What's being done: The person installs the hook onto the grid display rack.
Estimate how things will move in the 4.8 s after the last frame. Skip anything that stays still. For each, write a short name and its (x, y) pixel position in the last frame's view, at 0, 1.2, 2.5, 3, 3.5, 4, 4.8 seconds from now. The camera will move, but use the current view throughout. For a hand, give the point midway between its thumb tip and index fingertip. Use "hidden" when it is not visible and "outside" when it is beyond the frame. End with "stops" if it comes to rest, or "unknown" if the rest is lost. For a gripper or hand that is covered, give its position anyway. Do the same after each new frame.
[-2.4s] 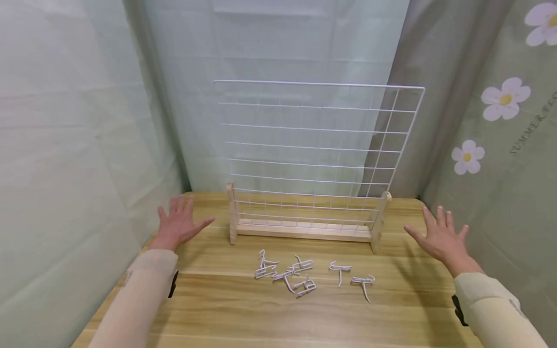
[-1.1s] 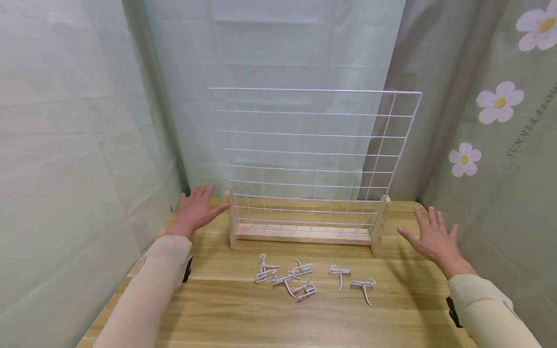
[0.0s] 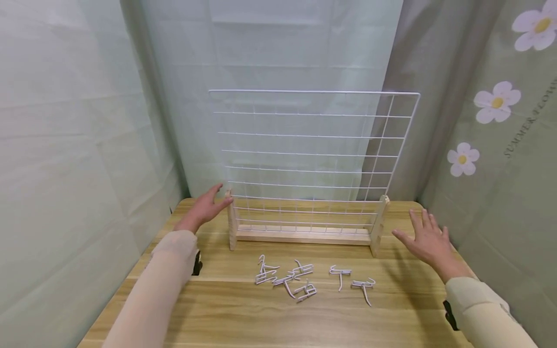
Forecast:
right hand: (395, 221) (389, 233) (365, 247) (345, 250) (325, 259) (312, 272) (300, 283)

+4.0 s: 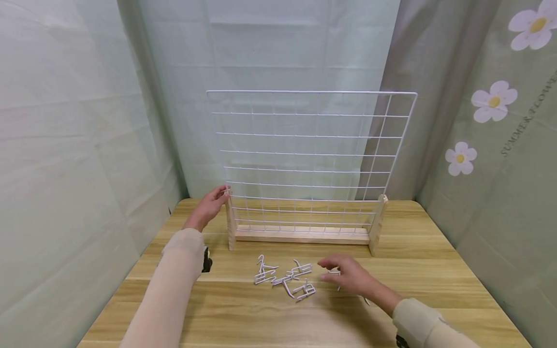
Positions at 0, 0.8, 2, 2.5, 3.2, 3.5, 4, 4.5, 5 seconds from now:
white metal hook: (305, 291) (305, 291) (302, 291) (304, 286) (307, 259) (306, 252) (310, 243) (323, 221) (329, 216)
right hand: (310, 271) (299, 282) (295, 290) (294, 283) (297, 259) (298, 254) (303, 242) (316, 224) (324, 218)

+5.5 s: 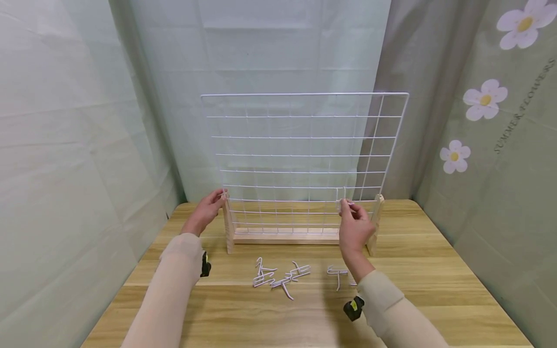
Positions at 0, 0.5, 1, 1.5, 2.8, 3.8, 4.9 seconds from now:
white metal hook: (342, 198) (359, 181) (361, 175) (362, 176) (360, 182) stops
right hand: (335, 201) (352, 184) (354, 176) (355, 176) (352, 188) (356, 200) (355, 218)

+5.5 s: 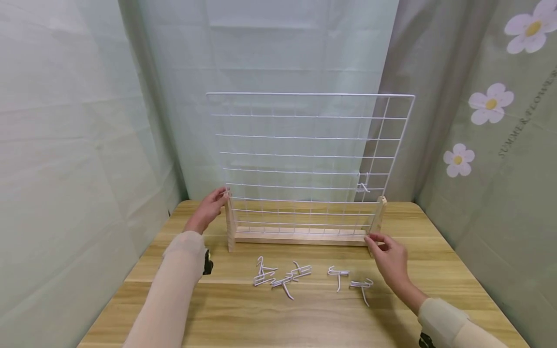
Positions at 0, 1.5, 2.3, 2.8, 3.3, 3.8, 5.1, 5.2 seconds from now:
white metal hook: (361, 287) (361, 287) (360, 286) (360, 286) (360, 282) (358, 271) (372, 221) (373, 216)
right hand: (358, 238) (361, 280) (354, 292) (352, 292) (353, 286) (350, 274) (364, 221) (365, 218)

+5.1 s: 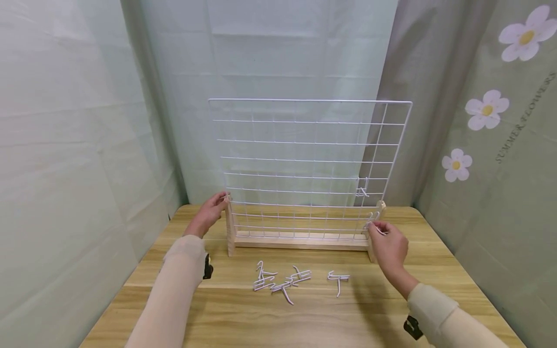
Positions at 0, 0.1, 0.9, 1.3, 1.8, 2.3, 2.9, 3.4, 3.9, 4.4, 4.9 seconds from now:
white metal hook: (372, 224) (373, 220) (385, 192) (382, 185) (379, 183) (378, 184) (378, 185) stops
right hand: (364, 224) (364, 222) (378, 195) (375, 186) (373, 185) (371, 186) (371, 187) (370, 192) (366, 200) (365, 205) (364, 210)

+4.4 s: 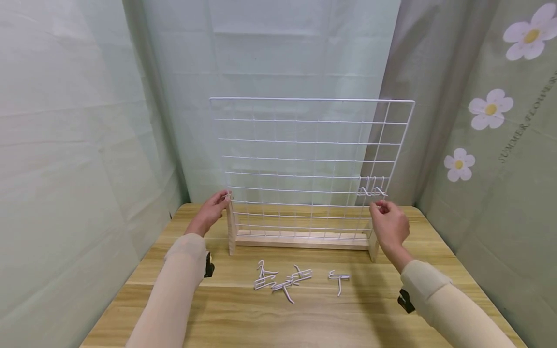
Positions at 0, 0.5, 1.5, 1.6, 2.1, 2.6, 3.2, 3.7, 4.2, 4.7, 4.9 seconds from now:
right hand: (366, 204) (365, 210) (359, 222) (358, 224) (354, 230) (351, 236) (350, 245) (347, 255) (342, 266) (338, 275) (336, 278)

